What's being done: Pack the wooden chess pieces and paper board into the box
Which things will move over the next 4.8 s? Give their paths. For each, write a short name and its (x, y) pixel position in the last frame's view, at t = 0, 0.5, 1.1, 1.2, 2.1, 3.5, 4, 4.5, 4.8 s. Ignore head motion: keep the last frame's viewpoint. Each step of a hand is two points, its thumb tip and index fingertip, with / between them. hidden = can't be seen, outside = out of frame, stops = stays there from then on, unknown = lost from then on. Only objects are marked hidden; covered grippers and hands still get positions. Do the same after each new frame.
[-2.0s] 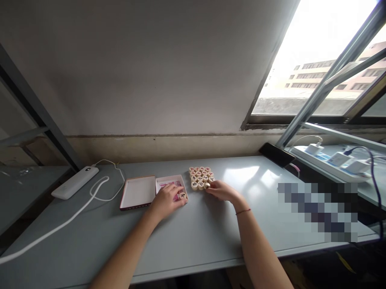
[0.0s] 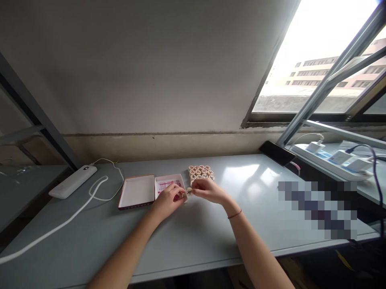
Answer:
folded paper chess board: (165, 185) (165, 185) (165, 185) (165, 185) (165, 185) (165, 193) (195, 191) (210, 201) (209, 202)
round wooden chess piece: (189, 190) (215, 186) (213, 184) stops
left hand: (186, 198)/(186, 196) (181, 194)/(184, 194) (179, 191)/(184, 189) (180, 189)/(184, 186) (180, 187)/(184, 184) (157, 185)/(160, 179) (157, 185)/(161, 175) stops
right hand: (193, 191)/(197, 194) (217, 187)/(225, 189) (211, 187)/(221, 190) (205, 185)/(214, 189) (215, 182)/(220, 188) (174, 188)/(173, 184) (198, 189)/(200, 184) (213, 199)/(210, 190) (211, 198)/(207, 194)

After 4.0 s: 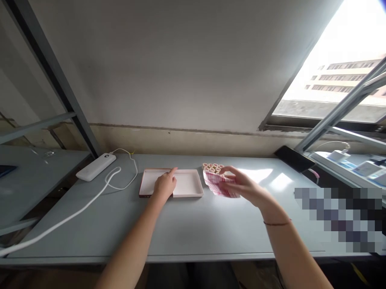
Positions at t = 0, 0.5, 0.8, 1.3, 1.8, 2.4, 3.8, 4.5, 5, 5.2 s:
folded paper chess board: (221, 184) (226, 198) (224, 198) (226, 197) (226, 197) (226, 197) (226, 197) (226, 197) (220, 197) (219, 197)
left hand: (173, 177)/(176, 168) (173, 176)/(176, 166) (173, 176)/(176, 166) (178, 171)/(177, 167) (185, 207)/(181, 213) (187, 206)/(183, 212) (189, 206)/(184, 212) (189, 206)/(184, 211) (191, 205)/(192, 205) (188, 199)/(193, 197)
right hand: (219, 184)/(219, 179) (228, 196)/(224, 187) (227, 195)/(222, 191) (225, 193)/(220, 192) (198, 212)/(200, 215) (197, 210)/(201, 214) (198, 208)/(202, 212) (199, 207)/(202, 212) (220, 204)/(216, 198) (219, 202)/(215, 201)

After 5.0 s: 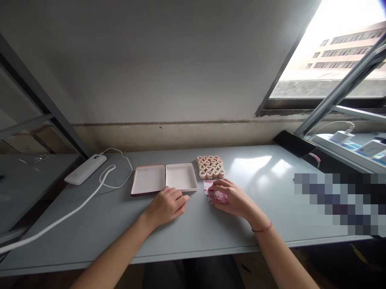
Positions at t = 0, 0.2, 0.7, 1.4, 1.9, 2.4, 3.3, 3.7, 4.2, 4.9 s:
white box tray: (181, 177) (181, 178) (182, 182) (184, 192) (186, 192) (188, 195) stops
folded paper chess board: (213, 191) (213, 191) (206, 176) (182, 193) (184, 195) (187, 196) stops
round wooden chess piece: hidden hidden hidden hidden (200, 158) (199, 157) (186, 169) (194, 170) (179, 182) (175, 180)
round wooden chess piece: hidden hidden hidden hidden hidden hidden (181, 172) (177, 182) hidden hidden
left hand: (183, 202)/(185, 202) (180, 196)/(185, 193) (178, 195)/(177, 200) (171, 178)/(176, 176) (173, 174)/(175, 178) (168, 173)/(169, 177) (181, 179)/(185, 169) (176, 185)/(178, 185) (169, 179)/(174, 176) (179, 180)/(178, 175)
right hand: (214, 197)/(209, 192) (212, 196)/(209, 195) (206, 181)/(201, 179) (184, 195)/(183, 195) (185, 198)/(181, 194) (200, 156)/(200, 153) (181, 174)/(183, 171) (189, 173)/(189, 169) (182, 187)/(178, 183) (200, 163)/(199, 162)

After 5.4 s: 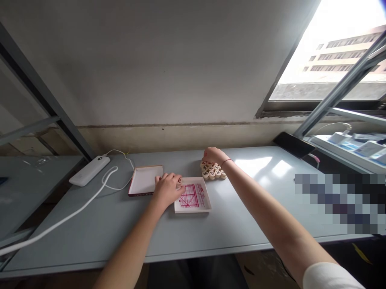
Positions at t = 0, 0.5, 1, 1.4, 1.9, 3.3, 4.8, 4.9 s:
round wooden chess piece: (206, 157) (201, 154) (197, 170) (192, 177) (187, 182) hidden (185, 186) (185, 186)
round wooden chess piece: hidden hidden hidden hidden hidden (193, 170) (193, 184) (191, 185)
left hand: (181, 185)/(183, 179) (186, 180)/(184, 167) (190, 181)/(190, 179) (182, 186)/(185, 180) (181, 187)/(185, 180) (193, 179)/(192, 167) (190, 190)/(191, 182) (193, 190)/(193, 181)
right hand: (205, 160)/(205, 159) (199, 158)/(198, 155) (194, 170)/(193, 169) (192, 183)/(187, 179) (189, 185)/(188, 184) (190, 174)/(189, 170) (196, 184)/(195, 182) (204, 170)/(203, 169)

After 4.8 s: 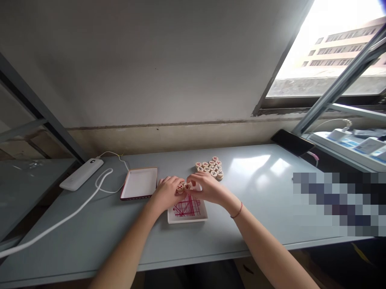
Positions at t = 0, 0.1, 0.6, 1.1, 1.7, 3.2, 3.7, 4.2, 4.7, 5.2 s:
round wooden chess piece: (215, 160) (215, 160) (214, 160) (197, 166) (203, 168) (197, 189) (196, 189) stops
round wooden chess piece: hidden hidden hidden (195, 170) (191, 190) hidden hidden hidden hidden hidden
round wooden chess piece: hidden hidden hidden hidden hidden hidden hidden hidden (197, 164) (180, 171)
left hand: (185, 193)/(186, 184) (188, 193)/(188, 183) (189, 194)/(189, 186) (192, 186)/(191, 170) (190, 193)/(193, 188) (187, 186)/(193, 183) unknown
right hand: (191, 187)/(190, 184) (199, 172)/(198, 170) (214, 160)/(216, 160) (198, 167)/(197, 169) (203, 168)/(201, 172) (199, 193)/(194, 192) (198, 193)/(190, 188) (199, 193)/(195, 191) (196, 166)/(197, 163) (174, 175)/(174, 173)

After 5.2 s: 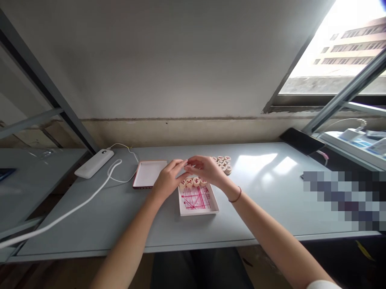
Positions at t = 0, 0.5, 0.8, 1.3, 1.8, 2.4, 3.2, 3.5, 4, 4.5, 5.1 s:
round wooden chess piece: (191, 163) (202, 166) (197, 173) (184, 188) (183, 188) (183, 188) hidden hidden hidden hidden hidden
round wooden chess piece: (186, 167) (184, 190) (185, 192) hidden hidden hidden hidden hidden hidden hidden hidden
round wooden chess piece: hidden hidden hidden hidden hidden (212, 158) (197, 173) (208, 166) (192, 187) stops
round wooden chess piece: hidden hidden hidden hidden hidden hidden (193, 175) (192, 190) hidden hidden hidden
left hand: (189, 173)/(190, 161) (185, 193)/(184, 190) (187, 197)/(186, 196) (178, 175)/(181, 176) (182, 177)/(187, 178) (182, 176)/(186, 178) (193, 181)/(196, 172) (192, 193)/(194, 193) (189, 198)/(192, 177) (190, 197)/(194, 179) (194, 193)/(197, 179)
right hand: (186, 166)/(186, 164) (201, 168)/(199, 164) (198, 179)/(194, 173) (188, 195)/(185, 194) (192, 180)/(191, 177) (211, 160)/(211, 159) (196, 174)/(195, 172) (207, 165)/(205, 165) (198, 192)/(192, 188) (196, 193)/(193, 193) (218, 155)/(218, 152)

